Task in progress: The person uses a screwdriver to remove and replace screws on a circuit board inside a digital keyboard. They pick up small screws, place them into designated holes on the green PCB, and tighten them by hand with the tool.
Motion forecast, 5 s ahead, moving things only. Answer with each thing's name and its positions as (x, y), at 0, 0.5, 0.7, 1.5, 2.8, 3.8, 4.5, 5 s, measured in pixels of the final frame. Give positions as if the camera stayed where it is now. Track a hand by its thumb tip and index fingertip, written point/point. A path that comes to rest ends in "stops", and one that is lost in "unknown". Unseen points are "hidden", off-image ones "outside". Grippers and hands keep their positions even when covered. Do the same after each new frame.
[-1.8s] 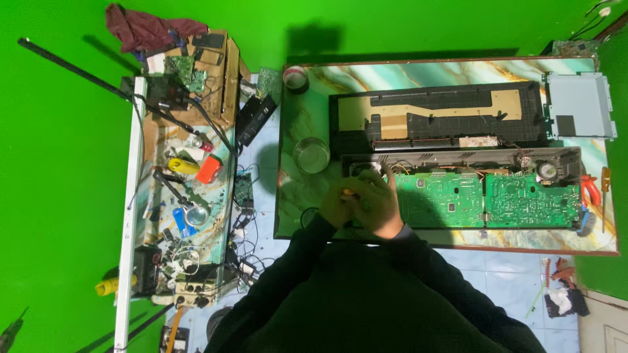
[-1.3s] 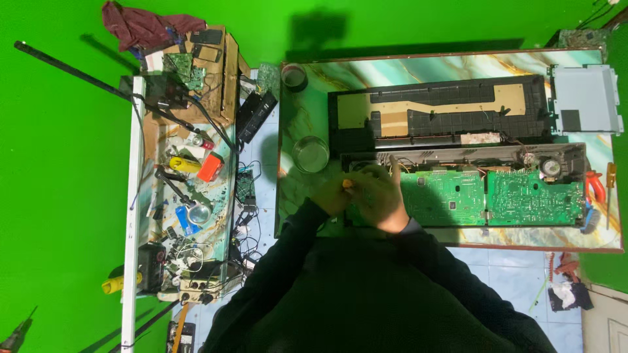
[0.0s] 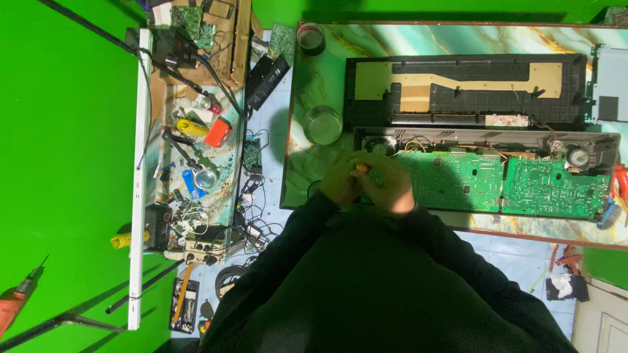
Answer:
right hand: (357, 174)/(358, 159) (358, 175)/(359, 154) (364, 177)/(361, 162) (365, 178)/(377, 156) (369, 178)/(370, 165) (365, 178)/(367, 166) (364, 180)/(365, 167) (370, 173)/(377, 158)

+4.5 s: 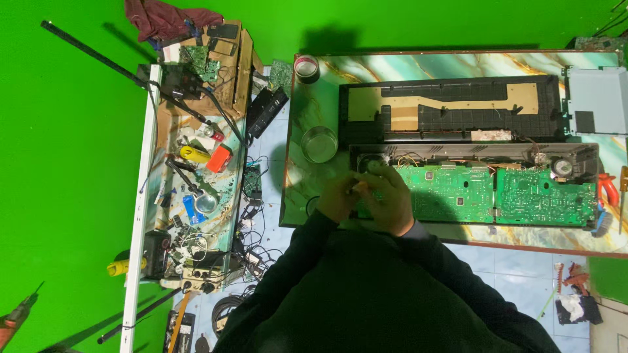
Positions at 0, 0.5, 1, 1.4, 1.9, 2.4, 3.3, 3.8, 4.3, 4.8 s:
orange-handled screwdriver: (360, 187) (365, 178) (361, 180) (355, 180) (360, 180) (364, 184) (355, 172) (350, 178) (341, 176) (331, 172)
left hand: (363, 189)/(364, 178) (360, 190)/(363, 171) (362, 187)/(365, 171) (357, 189)/(357, 170) (361, 187)/(359, 173) (361, 188)/(362, 168) (363, 176)/(363, 169) (360, 181)/(360, 180) (356, 180)/(357, 178) (352, 180)/(354, 182)
right hand: (359, 186)/(358, 173) (364, 179)/(369, 165) (366, 182)/(360, 170) (359, 187)/(355, 172) (361, 184)/(361, 171) (360, 186)/(366, 172) (372, 187)/(374, 179) (359, 189)/(359, 179) stops

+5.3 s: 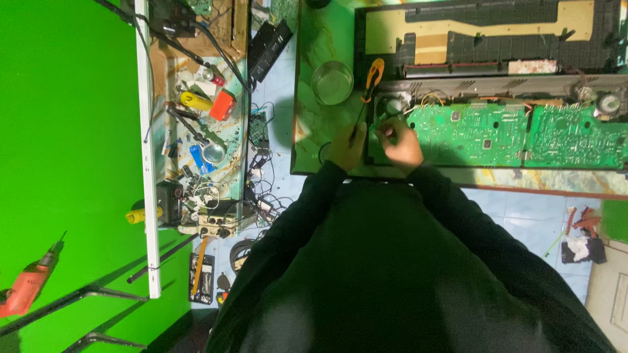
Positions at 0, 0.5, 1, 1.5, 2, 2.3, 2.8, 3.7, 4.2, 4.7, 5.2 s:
orange-handled screwdriver: (368, 94) (352, 142) (331, 154) (344, 159) (352, 164) (354, 161) (357, 185) (474, 203) (463, 198) (457, 182) (460, 152)
left hand: (365, 127)/(362, 135) (340, 152)/(338, 154) (305, 159)/(310, 153) (312, 165)/(314, 158) (317, 167)/(320, 160) (315, 168)/(321, 152) (330, 172)/(331, 162) (417, 186)/(423, 178) (411, 179)/(414, 170) (411, 159)/(412, 142) (412, 134)/(415, 127)
right hand: (380, 136)/(382, 129) (356, 151)/(362, 150) (320, 166)/(326, 163) (324, 170)/(326, 164) (327, 166)/(329, 159) (328, 170)/(332, 160) (329, 183)/(329, 176) (431, 191)/(427, 181) (421, 179)/(421, 176) (419, 155)/(417, 154) (420, 132)/(424, 128)

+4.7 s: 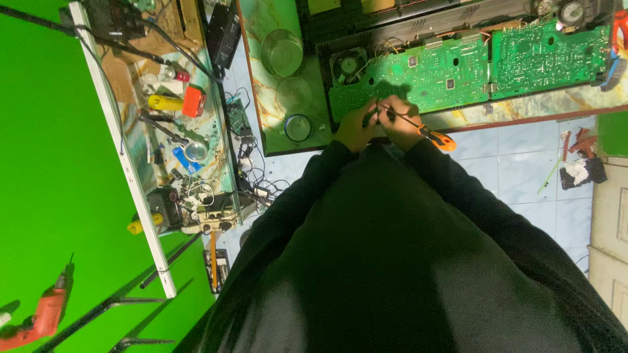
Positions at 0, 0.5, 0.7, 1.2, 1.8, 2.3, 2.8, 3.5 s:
orange-handled screwdriver: (423, 130) (423, 99) (413, 94) (422, 102) (423, 98) (427, 94) (425, 92) (397, 97)
left hand: (375, 117)/(373, 99) (372, 91)/(375, 82) (369, 88)/(371, 74) (368, 89)/(372, 67) (370, 90)/(370, 74) (368, 91)/(368, 76) (366, 91)/(368, 74) (363, 79)/(362, 69)
right hand: (380, 110)/(378, 110) (379, 87)/(383, 82) (377, 84)/(378, 77) (376, 78)/(377, 74) (373, 77)/(374, 70) (374, 77)/(373, 72) (373, 73)/(373, 67) (371, 82)/(373, 82)

